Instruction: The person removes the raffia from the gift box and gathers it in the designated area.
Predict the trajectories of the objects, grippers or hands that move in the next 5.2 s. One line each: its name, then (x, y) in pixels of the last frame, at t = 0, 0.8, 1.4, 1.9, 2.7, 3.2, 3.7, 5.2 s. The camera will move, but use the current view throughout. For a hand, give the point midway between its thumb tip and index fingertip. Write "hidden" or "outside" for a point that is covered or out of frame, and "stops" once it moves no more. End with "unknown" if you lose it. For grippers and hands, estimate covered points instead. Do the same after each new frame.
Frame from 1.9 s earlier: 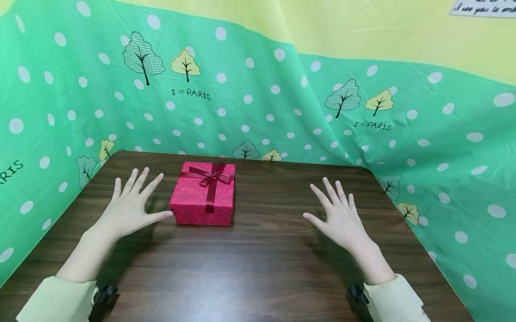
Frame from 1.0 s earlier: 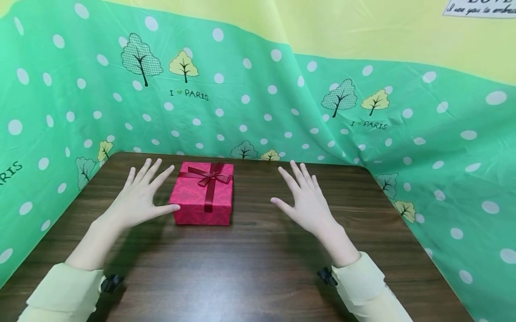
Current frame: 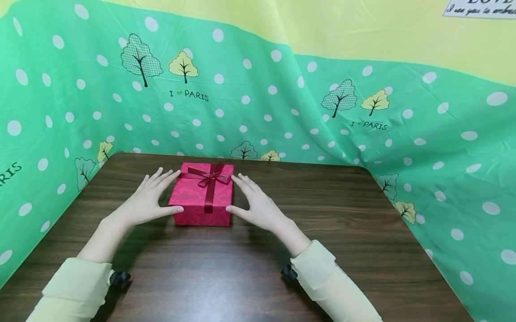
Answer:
red gift box lid with ribbon: (202, 187) (202, 187) (202, 186) (203, 184) (202, 179) (202, 172) (200, 165) (205, 140)

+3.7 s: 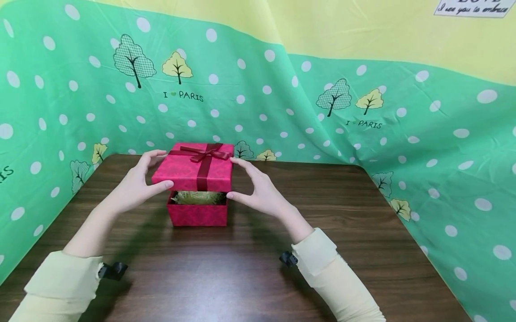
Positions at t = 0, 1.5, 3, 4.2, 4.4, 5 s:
red gift box lid with ribbon: (195, 166) (200, 142) (170, 163) (139, 182) (132, 187) (122, 199)
left hand: (175, 167) (176, 158) (138, 164) (103, 173) (99, 177) (89, 185)
right hand: (235, 177) (250, 157) (217, 170) (184, 197) (176, 203) (164, 216)

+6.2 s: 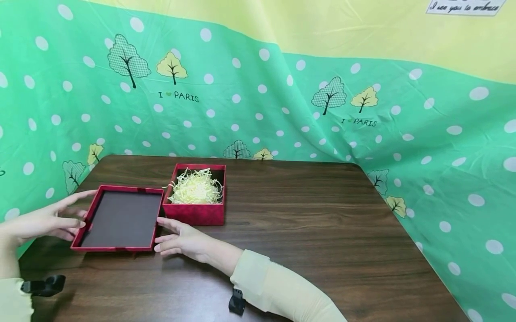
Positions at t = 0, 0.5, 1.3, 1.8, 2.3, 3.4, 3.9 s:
left hand: (94, 203) (104, 211) (105, 214) (105, 205) (118, 195) (160, 183) (172, 188)
right hand: (161, 234) (163, 233) (165, 230) (172, 232) (182, 232) (201, 187) (199, 182)

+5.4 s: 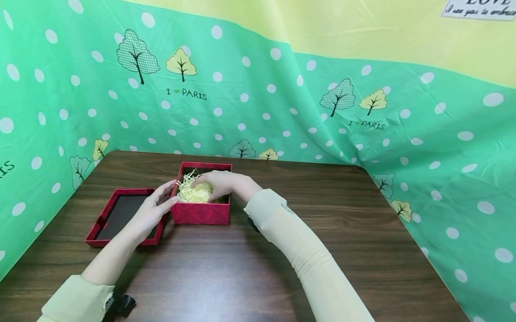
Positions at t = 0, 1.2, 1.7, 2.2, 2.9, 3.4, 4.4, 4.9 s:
bunch of pale yellow raffia: (197, 190) (199, 187) (202, 181) (207, 175) (219, 167) (227, 166) (267, 159) (291, 162)
right hand: (206, 196) (212, 185) (217, 176) (221, 167) (232, 155) (244, 153) (287, 145) (314, 150)

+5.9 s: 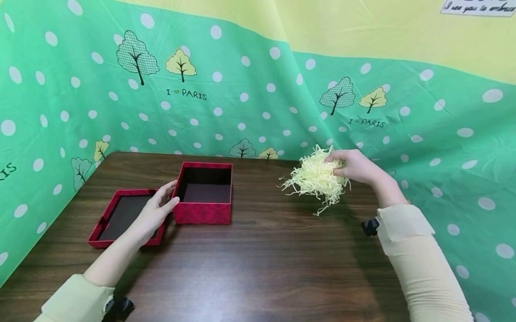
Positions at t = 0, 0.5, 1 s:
bunch of pale yellow raffia: (317, 177) (314, 185) (309, 193)
right hand: (338, 167) (333, 176) (326, 186)

